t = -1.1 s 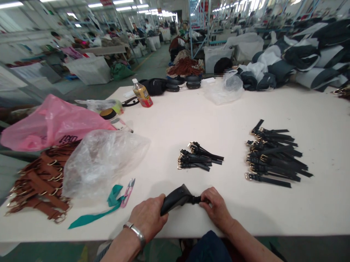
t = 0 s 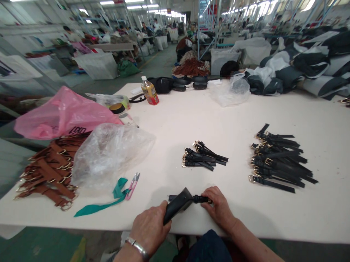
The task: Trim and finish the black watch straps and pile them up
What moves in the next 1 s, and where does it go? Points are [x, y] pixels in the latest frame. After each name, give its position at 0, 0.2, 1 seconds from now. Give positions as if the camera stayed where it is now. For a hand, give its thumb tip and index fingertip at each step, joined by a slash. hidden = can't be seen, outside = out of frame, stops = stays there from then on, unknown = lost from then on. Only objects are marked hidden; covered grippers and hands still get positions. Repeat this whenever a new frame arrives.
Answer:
black electric thread trimmer: [178, 204] [183, 201] [194, 195]
black strap with gold buckle: [196, 199] [197, 198] [206, 198]
left hand: [167, 219]/[167, 207] [172, 218]/[171, 206] [183, 210]/[182, 199]
right hand: [204, 202]/[202, 197] [204, 202]/[202, 198] [209, 204]/[204, 182]

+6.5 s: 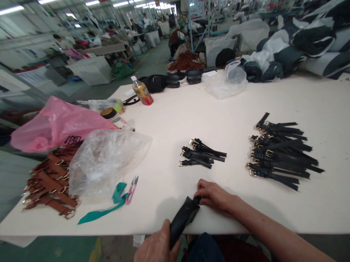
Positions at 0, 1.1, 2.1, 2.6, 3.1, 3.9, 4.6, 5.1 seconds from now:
black electric thread trimmer: hidden [180, 220] [185, 213] [177, 209] [167, 213] [174, 201] [183, 200] [179, 199]
black strap with gold buckle: [196, 202] [195, 202] [198, 198] [188, 211] [181, 219] [200, 191] [205, 192] [204, 191]
right hand: [202, 203]/[196, 201] [202, 203]/[196, 200] [202, 201]/[196, 198] [202, 200]/[196, 198] [189, 204]/[188, 195] [192, 192]/[191, 187] [197, 192]/[195, 190] [199, 191]/[199, 190]

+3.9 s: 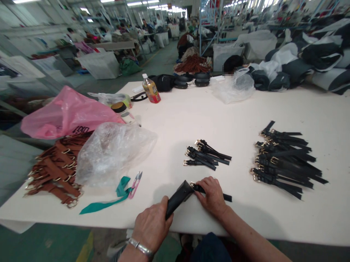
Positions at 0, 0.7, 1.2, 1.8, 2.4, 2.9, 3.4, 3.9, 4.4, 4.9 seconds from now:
black electric thread trimmer: [179, 198] [188, 198] [185, 196] [183, 205] [192, 204] [186, 205] [180, 197] [187, 202] [192, 202] [186, 201]
left hand: [168, 214]/[167, 200] [171, 213]/[177, 202] [170, 209]/[175, 199] [163, 219]/[172, 207] [170, 221]/[177, 206] [169, 220]/[174, 204] [167, 213]/[168, 202] [172, 215]/[175, 204] [177, 218]/[179, 203] [172, 214]/[173, 202]
right hand: [197, 191]/[196, 186] [201, 191]/[199, 190] [203, 191]/[203, 189] [203, 196]/[203, 196] [203, 196]/[201, 193] [204, 195]/[200, 191] stops

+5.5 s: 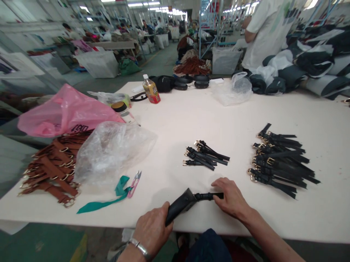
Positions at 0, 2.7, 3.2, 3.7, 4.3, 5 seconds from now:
black electric thread trimmer: [180, 205] hidden hidden [174, 220] [180, 215] [178, 215]
black strap with gold buckle: [208, 196] [273, 185] stops
black strap with gold buckle: hidden [197, 158] [193, 184] [203, 203] stops
right hand: [217, 197]/[210, 189] [199, 161]/[199, 158] [202, 185]/[192, 181] [199, 210]/[193, 202] [200, 208]/[197, 207] [202, 209]/[198, 204]

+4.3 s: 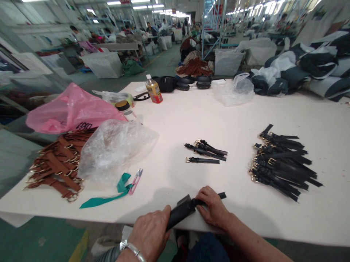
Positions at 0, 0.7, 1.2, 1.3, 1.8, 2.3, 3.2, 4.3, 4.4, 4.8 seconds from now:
black electric thread trimmer: [180, 213] [178, 212] [170, 211] [165, 213] [179, 209] [174, 207] [178, 206] [177, 211] [181, 208] [182, 208]
left hand: [163, 229]/[169, 211] [160, 231]/[165, 211] [153, 228]/[159, 209] [146, 229]/[152, 210] [162, 223]/[167, 208] [157, 223]/[162, 205] [162, 223]/[166, 206] [160, 228]/[167, 209] [163, 227]/[169, 207] [166, 223]/[172, 207]
right hand: [200, 207]/[197, 205] [202, 207]/[198, 202] [201, 206]/[198, 201] [201, 206]/[198, 200] [205, 205]/[201, 201] [202, 204]/[200, 201] [198, 206]/[199, 209] [196, 203]/[194, 200] stops

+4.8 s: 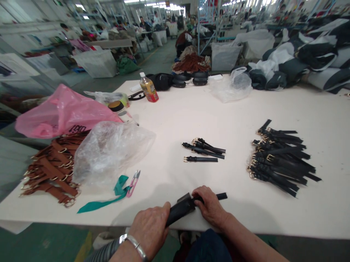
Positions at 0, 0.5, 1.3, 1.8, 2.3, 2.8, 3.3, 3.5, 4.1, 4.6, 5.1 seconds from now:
black electric thread trimmer: [180, 209] [185, 206] [185, 206] [178, 208] [169, 203] [178, 201] [172, 210] [178, 210] [187, 206] [181, 197] [181, 198]
black strap with gold buckle: [203, 199] [204, 199] [204, 200] [204, 199] [206, 200] [205, 198] [187, 211] [187, 213] [200, 197] [189, 207] [190, 206]
left hand: [164, 226]/[170, 208] [165, 223]/[170, 207] [166, 221]/[172, 205] [160, 223]/[165, 209] [155, 220]/[157, 209] [167, 217]/[167, 208] [158, 229]/[158, 218] [165, 228]/[165, 213] [174, 224]/[174, 206] [172, 213]/[168, 204] [172, 213]/[169, 202]
right hand: [198, 202]/[194, 197] [199, 201]/[192, 192] [200, 199]/[193, 190] [201, 200]/[193, 188] [206, 199]/[197, 188] [206, 204]/[204, 200] [205, 194]/[206, 194] [201, 201]/[195, 195] [200, 194]/[198, 195] [202, 191]/[196, 186] [202, 189]/[197, 183]

